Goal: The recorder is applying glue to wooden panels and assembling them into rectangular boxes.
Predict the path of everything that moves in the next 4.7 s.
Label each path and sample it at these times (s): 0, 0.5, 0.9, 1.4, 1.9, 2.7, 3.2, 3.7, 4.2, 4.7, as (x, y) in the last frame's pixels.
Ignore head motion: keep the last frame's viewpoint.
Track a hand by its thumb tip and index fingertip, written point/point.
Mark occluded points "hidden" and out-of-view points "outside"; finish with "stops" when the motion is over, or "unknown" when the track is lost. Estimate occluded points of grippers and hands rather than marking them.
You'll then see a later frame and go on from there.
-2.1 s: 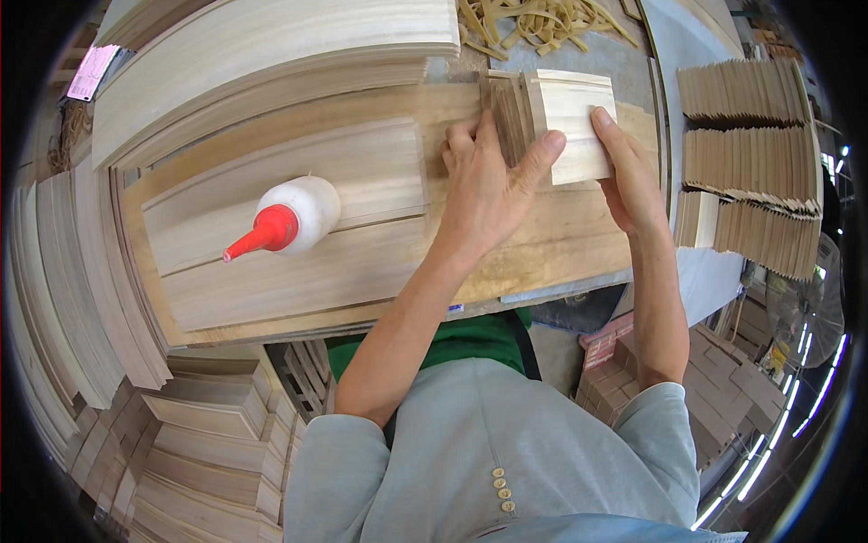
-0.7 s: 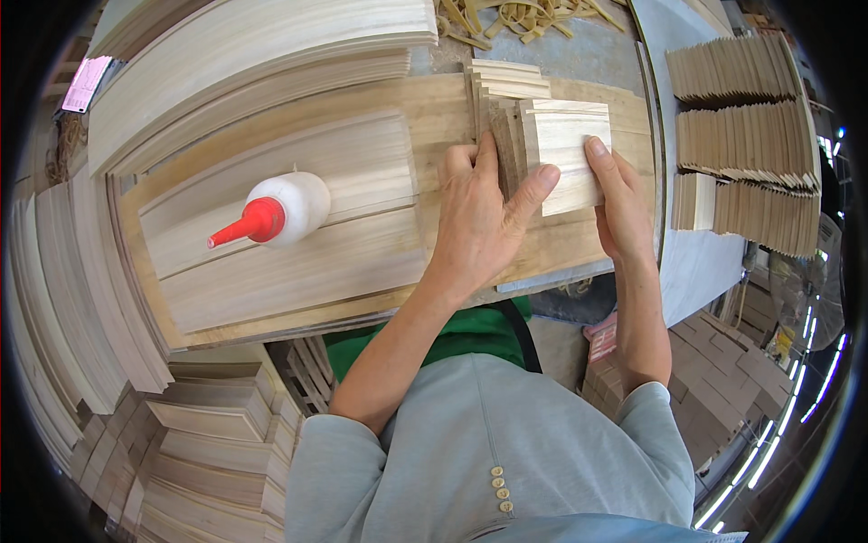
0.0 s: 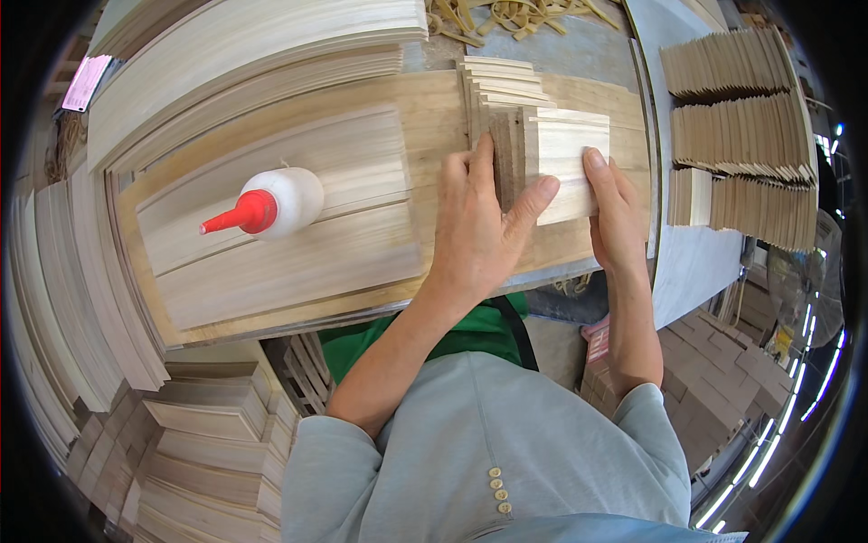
stack of small pale wooden panels: (556, 164) (563, 189) (552, 194) (550, 212) (547, 221) (538, 240) (535, 250) (527, 253) (649, 197) (591, 82)
left hand: (555, 188)/(483, 146) (561, 216)/(492, 161) (543, 219)/(482, 171) (545, 242)/(489, 187) (531, 249)/(490, 197) (521, 267)/(489, 215) (518, 274)/(493, 226) (507, 279)/(489, 237) (619, 220)/(624, 166) (604, 108)/(576, 85)
right hand: (595, 149)/(569, 151) (598, 177)/(574, 169) (579, 187)/(560, 178) (579, 210)/(569, 192) (572, 226)/(572, 200) (559, 247)/(572, 214) (554, 257)/(573, 223) (548, 260)/(571, 226) (665, 201)/(670, 180) (611, 86)/(611, 88)

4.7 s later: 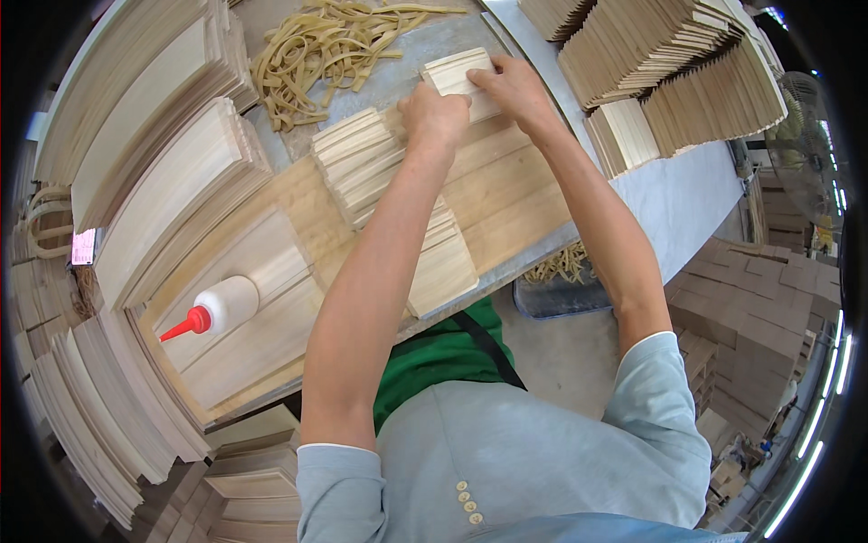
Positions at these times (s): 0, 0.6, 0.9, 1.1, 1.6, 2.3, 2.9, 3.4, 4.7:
stack of small pinkish wooden panels: (623, 136) (623, 136) (623, 136) (623, 136) (623, 136) (618, 144) (591, 230) (576, 202) (506, 126)
left hand: (470, 102)/(444, 93) (488, 116)/(441, 103) (499, 119)/(444, 102) (500, 124)/(440, 105) (571, 127)/(523, 89) (604, 148)/(579, 131) (568, 219)/(606, 229) (572, 250)/(538, 181) (504, 156)/(463, 133)
right hand: (475, 74)/(486, 74) (486, 83)/(498, 77) (489, 85)/(502, 78) (488, 92)/(505, 79) (629, 159)/(630, 146) (645, 164)/(641, 163) (623, 265)/(589, 186) (595, 221)/(584, 167) (524, 124)/(521, 115)

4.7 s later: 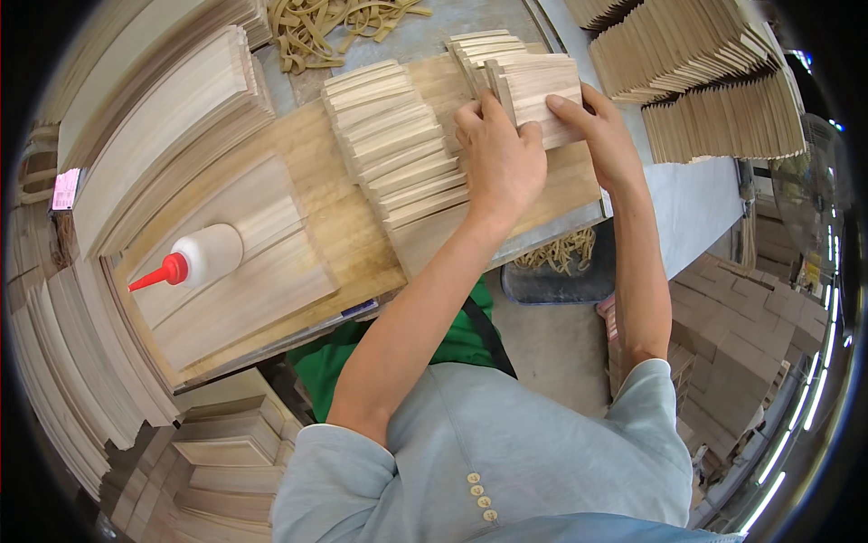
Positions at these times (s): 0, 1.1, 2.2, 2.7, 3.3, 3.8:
stack of small pinkish wooden panels: (536, 100) (544, 131) (543, 147) (549, 161) (551, 179) (549, 180)
left hand: (529, 130)/(487, 100) (544, 172)/(499, 126) (546, 190)/(495, 138) (551, 205)/(503, 146) (554, 224)/(503, 163) (548, 250)/(516, 183)
right hand: (554, 101)/(549, 94) (560, 136)/(571, 114) (554, 152)/(576, 128) (558, 162)/(584, 133) (559, 181)/(585, 150) (570, 182)/(597, 152)

